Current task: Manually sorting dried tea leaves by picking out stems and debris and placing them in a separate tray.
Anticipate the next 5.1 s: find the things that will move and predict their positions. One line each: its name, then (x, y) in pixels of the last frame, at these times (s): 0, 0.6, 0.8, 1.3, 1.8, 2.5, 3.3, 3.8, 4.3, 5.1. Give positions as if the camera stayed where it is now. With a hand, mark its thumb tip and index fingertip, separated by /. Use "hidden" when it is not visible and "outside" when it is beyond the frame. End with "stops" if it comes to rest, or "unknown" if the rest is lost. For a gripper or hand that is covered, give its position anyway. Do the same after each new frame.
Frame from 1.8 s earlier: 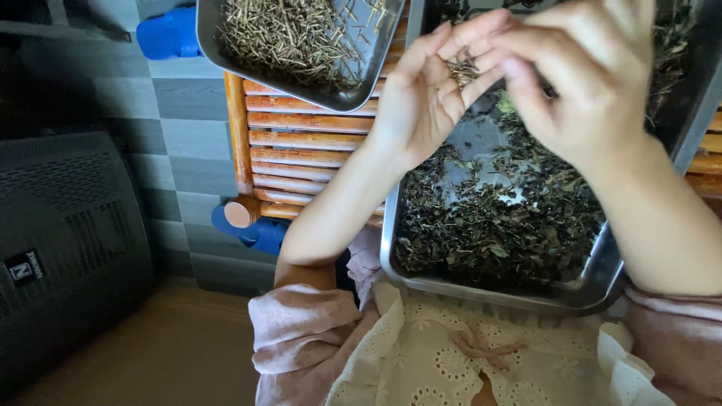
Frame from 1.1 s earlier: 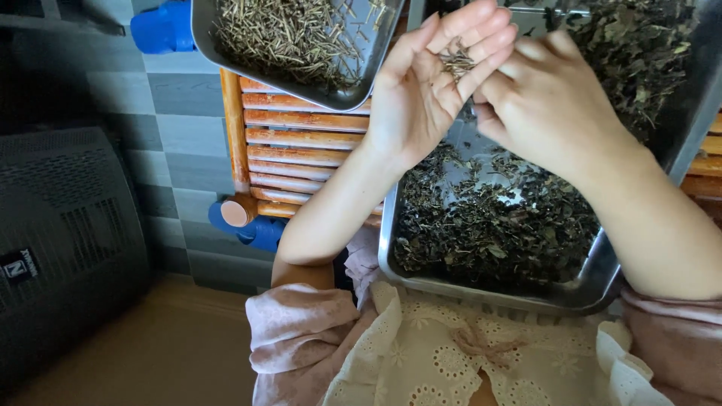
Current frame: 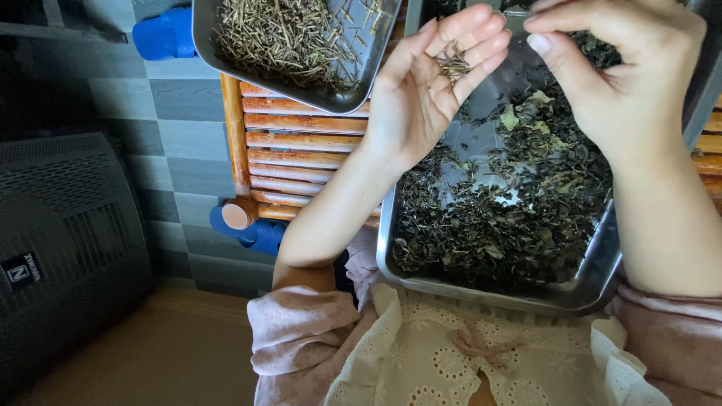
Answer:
left hand: (431, 27)/(488, 14) (438, 26)/(490, 10) (411, 18)/(471, 1) (413, 16)/(474, 7) (409, 19)/(468, 5) (411, 18)/(469, 6) (411, 18)/(469, 11) (426, 19)/(484, 9) (428, 21)/(486, 8) (426, 16)/(491, 12)
right hand: (530, 17)/(533, 25) (523, 49)/(509, 49) (485, 92)/(479, 107) (489, 93)/(481, 76) (463, 124)/(470, 144) (459, 130)/(449, 115) (470, 99)/(479, 78) (547, 27)/(556, 34) (530, 61)/(540, 61) (506, 141)/(514, 136)

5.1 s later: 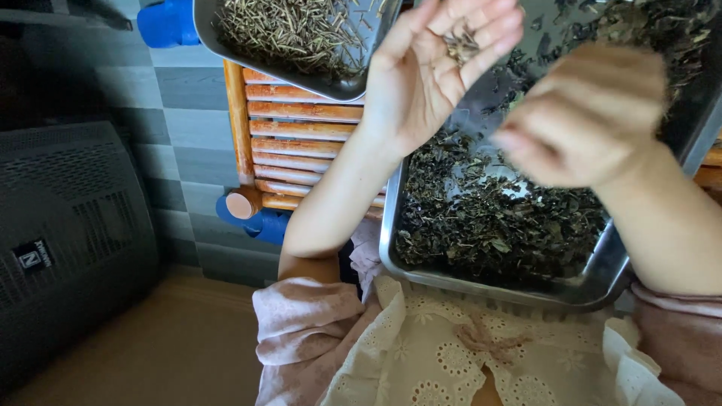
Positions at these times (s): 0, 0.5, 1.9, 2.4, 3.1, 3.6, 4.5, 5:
small bunch of dried tea stems: (460, 45) (451, 44) (444, 33) (456, 43) (477, 49) (471, 54) (478, 62) (431, 39)
left hand: (432, 1)/outside outside outside outside (450, 4)/outside (461, 2)/outside (465, 7)/outside outside
right hand: (513, 133)/(522, 128) (471, 112)/(483, 117) (453, 128)/(437, 120) (503, 68)/(505, 78) (490, 48)/(503, 30) (517, 18)/(524, 27) (501, 34)/(515, 42) (549, 82)/(545, 88)

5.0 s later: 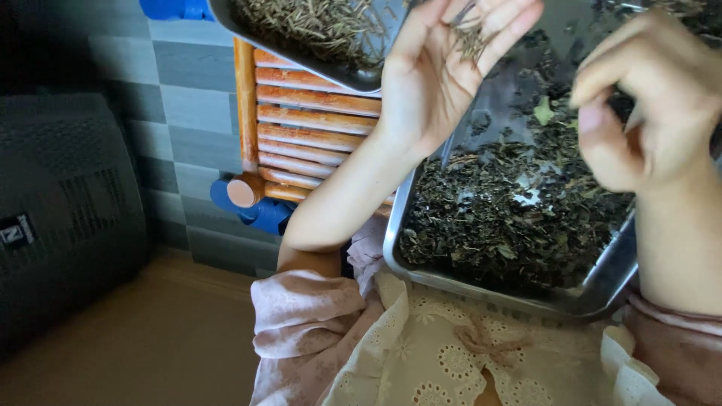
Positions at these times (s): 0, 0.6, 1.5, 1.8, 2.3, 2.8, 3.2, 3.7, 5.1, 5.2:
small bunch of dried tea stems: (469, 41) (465, 43) (470, 40) (494, 69) hidden hidden hidden hidden hidden hidden
left hand: outside outside outside (490, 11)/outside unknown
right hand: (587, 96)/(577, 101) (438, 129)/(455, 129) (465, 135)/(470, 140) (503, 83)/(521, 61) (457, 148)/(450, 152) (459, 132)/(460, 155) (476, 143)/(458, 125) unknown

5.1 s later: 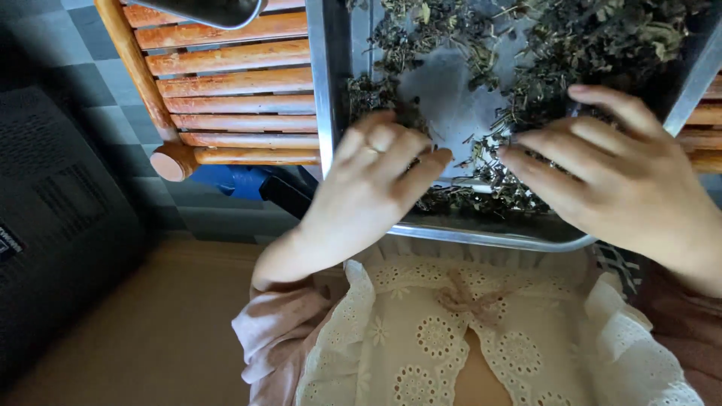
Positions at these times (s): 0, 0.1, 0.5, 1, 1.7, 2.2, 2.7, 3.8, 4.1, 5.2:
left hand: (440, 165)/(443, 150) (435, 161)/(447, 158) (447, 170)/(452, 168) (392, 211)/(398, 215) (385, 283)/(413, 281) (409, 291)/(423, 274) (390, 261)/(403, 248) (425, 122)/(430, 118) (416, 216)/(427, 213) (334, 169)/(349, 163)
right hand: (522, 149)/(511, 148) (523, 142)/(519, 145) (534, 137)/(512, 134) (487, 206)/(473, 196) (507, 250)/(518, 222) (533, 234)/(536, 213) (493, 163)/(496, 161) (490, 148)/(482, 145) (483, 148)/(482, 139) (436, 167)/(426, 157)

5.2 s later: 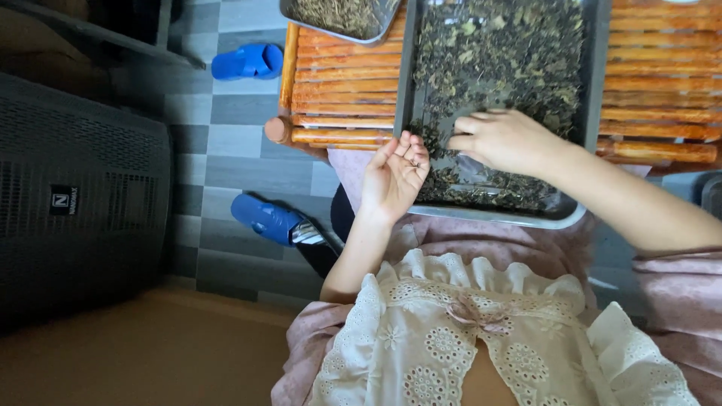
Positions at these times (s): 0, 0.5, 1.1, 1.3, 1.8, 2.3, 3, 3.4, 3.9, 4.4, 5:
few thin tea stems: hidden hidden (444, 159) hidden hidden hidden hidden (477, 137) hidden hidden hidden
left hand: (395, 141)/(407, 134) (406, 141)/(418, 132) (435, 140)/(443, 135) (427, 122)/(419, 149) (491, 145)/(500, 137) (475, 117)/(477, 124) (484, 127)/(471, 131) (494, 103)/(507, 129) (470, 124)/(465, 129) (487, 117)/(484, 116) (469, 128)/(477, 128)
right hand: (462, 150)/(455, 149) (477, 133)/(481, 125) (518, 167)/(513, 154) (545, 167)/(541, 152) (549, 160)/(554, 145) (530, 152)/(532, 151) (521, 153)/(523, 144) (501, 131)/(504, 125) (516, 151)/(516, 139) (515, 151)/(520, 149) (530, 143)/(530, 139)

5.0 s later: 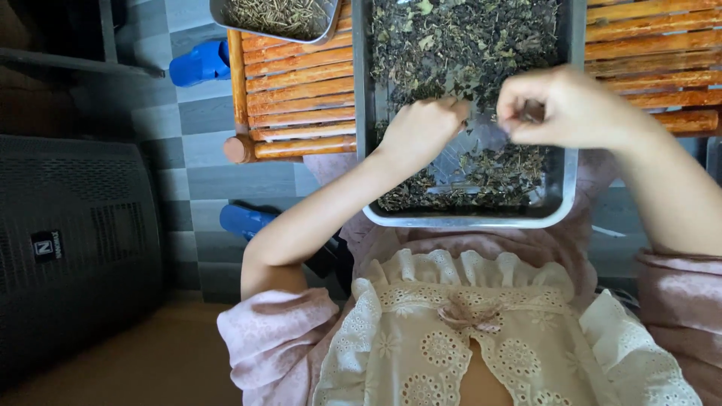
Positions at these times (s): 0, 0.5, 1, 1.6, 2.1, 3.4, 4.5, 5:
left hand: (446, 119)/(455, 118) (425, 123)/(434, 124) (425, 120)/(436, 115) (438, 119)/(432, 123) (454, 98)/(456, 106) (433, 113)/(437, 120) (428, 92)/(443, 101) (456, 124)/(452, 123)
right hand: (511, 133)/(510, 130) (489, 120)/(475, 116) (485, 127)/(483, 112) (484, 123)/(482, 118) (499, 126)/(503, 124) (478, 121)/(473, 113) (470, 110)/(466, 104) (490, 116)/(486, 112)

